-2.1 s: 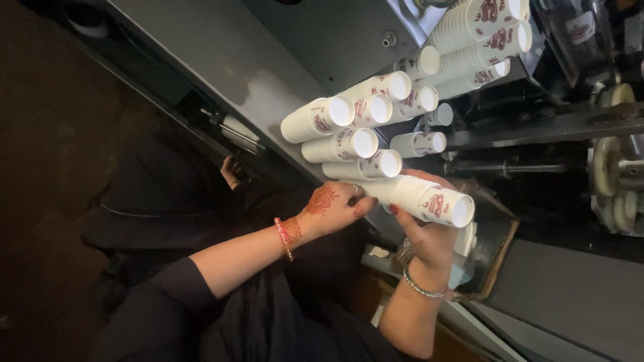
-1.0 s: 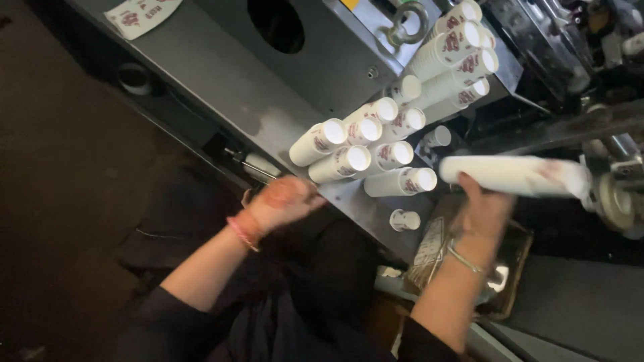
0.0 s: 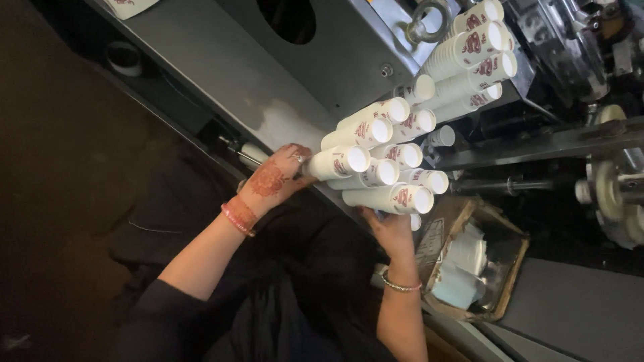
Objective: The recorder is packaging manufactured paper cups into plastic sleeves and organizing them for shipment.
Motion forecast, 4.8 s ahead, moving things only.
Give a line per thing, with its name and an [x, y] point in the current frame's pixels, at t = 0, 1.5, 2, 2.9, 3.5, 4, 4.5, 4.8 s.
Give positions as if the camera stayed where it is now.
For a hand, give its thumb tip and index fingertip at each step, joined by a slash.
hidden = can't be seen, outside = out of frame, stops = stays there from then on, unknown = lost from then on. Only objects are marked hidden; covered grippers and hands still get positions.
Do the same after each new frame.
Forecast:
stack of printed paper cups: [388, 198] [412, 178] stops
stack of printed paper cups: [468, 104] [468, 104] [472, 107] [536, 134] [398, 207] [412, 222] [401, 209] [401, 209]
left hand: [315, 180]/[312, 158] [382, 230]/[366, 228] [382, 221]/[380, 219] [379, 225]/[377, 222] [391, 202]/[401, 181] [396, 228]/[392, 210] [363, 216]/[354, 221] [363, 215]/[358, 221]
right hand: [362, 210]/[367, 199] [486, 195]/[519, 186] [496, 100]/[521, 91] [477, 159]/[499, 142] [367, 229]/[376, 210] [401, 239]/[434, 210] [387, 223]/[409, 194] [386, 221]/[411, 195]

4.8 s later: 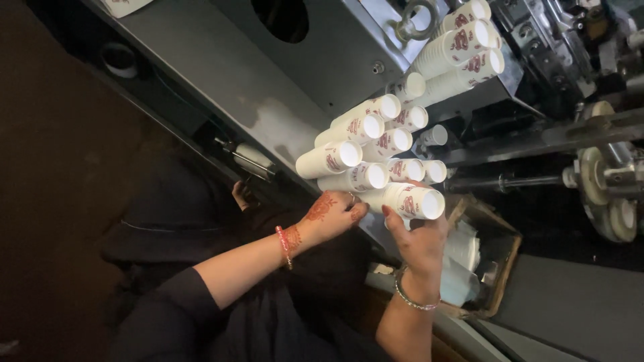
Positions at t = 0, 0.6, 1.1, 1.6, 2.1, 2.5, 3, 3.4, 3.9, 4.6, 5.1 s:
stack of printed paper cups: [401, 200] [411, 183] stops
short stack of printed paper cups: hidden [457, 238] [368, 199] stops
single printed paper cup: [404, 222] [404, 222] [404, 222] [438, 226] [421, 6] outside stops
tall stack of printed paper cups: [461, 77] [461, 77] [461, 77] [461, 77] [461, 77] [461, 77] [478, 82] [472, 85] [461, 89] [506, 78] [549, 185]
left hand: [364, 206]/[359, 213] [379, 220]/[372, 217] [286, 240]/[281, 237] [284, 230]/[281, 229] [291, 233]/[286, 234] [291, 235]/[290, 235] [291, 234]/[288, 236] [287, 229]/[285, 229] [283, 230]/[287, 231] [284, 226]/[284, 226] [286, 224]/[284, 222]
right hand: [387, 210]/[411, 184] [431, 243]/[461, 224] [377, 221]/[389, 209] [441, 229]/[459, 222] [420, 9]/outside [511, 31]/[539, 22] [484, 76]/[533, 61] [487, 85]/[520, 63] [418, 114]/[429, 97] [442, 110]/[470, 93] [429, 216]/[455, 192]

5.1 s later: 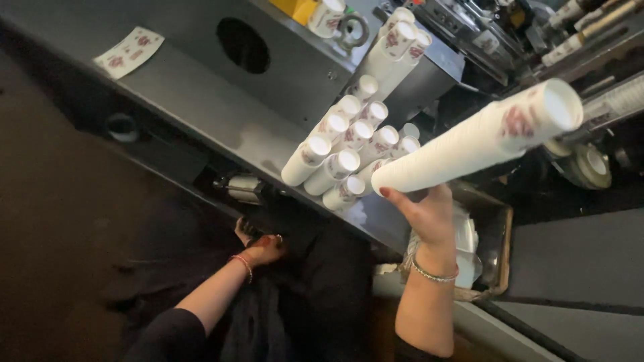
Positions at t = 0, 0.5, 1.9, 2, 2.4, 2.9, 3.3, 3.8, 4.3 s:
tall stack of printed paper cups: [475, 142] [427, 182] [414, 182] [414, 183] [417, 188] [428, 228] [361, 210] [367, 201] [368, 200]
left hand: [283, 248]/[281, 247] [306, 242]/[305, 246] [335, 206]/[331, 214] [337, 206]/[333, 214] [341, 211]/[338, 220] [345, 233]/[341, 231] [314, 236]/[309, 238] [334, 211]/[333, 218] [342, 212]/[343, 225]
right hand: [384, 188]/[400, 165] [353, 202]/[365, 182] [349, 197]/[360, 169] [347, 198]/[359, 170] [344, 200]/[357, 174] [366, 231]/[378, 207] [328, 225]/[335, 207] [359, 212]/[370, 188] [354, 200]/[370, 181]

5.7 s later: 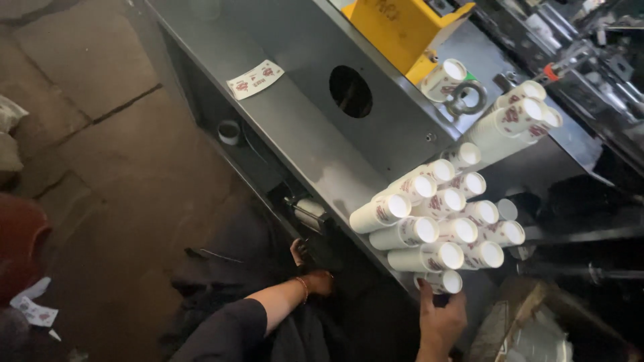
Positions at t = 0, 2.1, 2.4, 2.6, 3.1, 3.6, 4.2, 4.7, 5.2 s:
tall stack of printed paper cups: [518, 139] [518, 139] [518, 139] [518, 139] [518, 139] [527, 158] [509, 165] outside [521, 321]
right hand: [423, 281]/[449, 282] [349, 299]/[339, 309] [340, 310]/[333, 311] [340, 323]/[337, 314] [560, 265]/[537, 261] [523, 159]/[553, 142] [482, 189]/[501, 168] [546, 202]/[574, 189] [456, 302]/[480, 283]

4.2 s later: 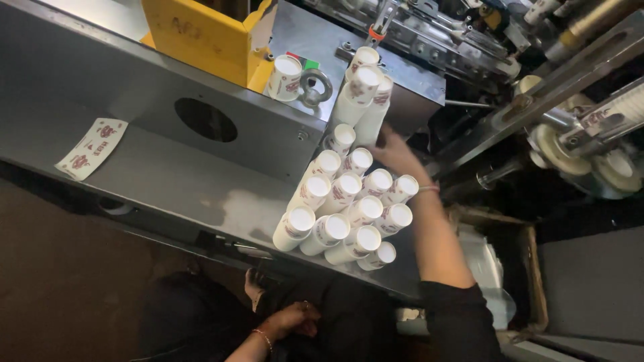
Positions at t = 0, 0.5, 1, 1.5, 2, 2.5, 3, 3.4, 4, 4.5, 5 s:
tall stack of printed paper cups: [374, 114] [474, 89] [433, 259] [405, 240] [392, 258] [440, 301] [360, 294] [356, 272] [377, 269] stops
clear plastic sleeve: hidden hidden hidden hidden hidden hidden hidden hidden hidden [494, 345] [457, 322]
left hand: [317, 312]/[318, 317] [312, 316]/[313, 321] [312, 301]/[312, 302] [327, 281]/[332, 279] [353, 285]/[351, 287] [370, 279]/[362, 290] [327, 293]/[324, 292] [316, 310]/[313, 312] [323, 323]/[315, 331] [399, 344]/[390, 340] [458, 356]/[452, 352]
right hand: [361, 149]/[368, 120] [409, 142]/[425, 120] [380, 270]/[390, 242] [361, 274]/[369, 247] [363, 285]/[373, 252] [376, 290]/[392, 263] [342, 304]/[352, 282] [334, 290]/[352, 270] [387, 321]/[392, 305] [530, 340]/[528, 331] [478, 313]/[473, 302]

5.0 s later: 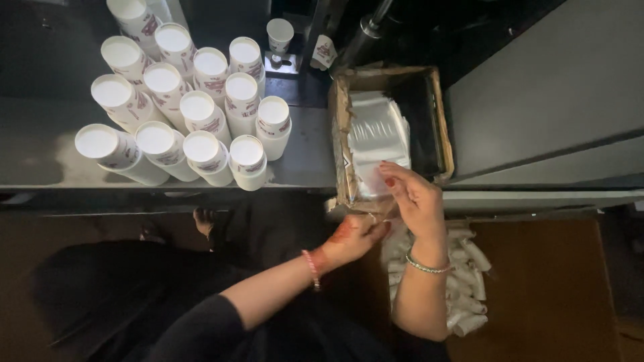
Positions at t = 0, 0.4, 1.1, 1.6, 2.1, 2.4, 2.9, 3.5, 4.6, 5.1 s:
clear plastic sleeve: [377, 196] [337, 237] [297, 265] [261, 245] [274, 237] [262, 228] [263, 229] [266, 265] [278, 261] [276, 207]
left hand: [386, 227]/[383, 225] [319, 251]/[323, 252] [266, 239]/[273, 234] [230, 222]/[234, 214] [247, 217]/[247, 219] [257, 224]/[259, 227] [237, 223]/[236, 224] [265, 236]/[264, 234] [282, 260]/[274, 257] [243, 184]/[248, 181]
right hand: [389, 180]/[384, 171] [345, 216]/[344, 194] [317, 231]/[313, 221] [278, 241]/[289, 238] [281, 246]/[293, 238] [292, 253]/[293, 248] [279, 259]/[276, 252] [284, 253]/[287, 256] [280, 211]/[283, 212] [272, 161]/[270, 153]

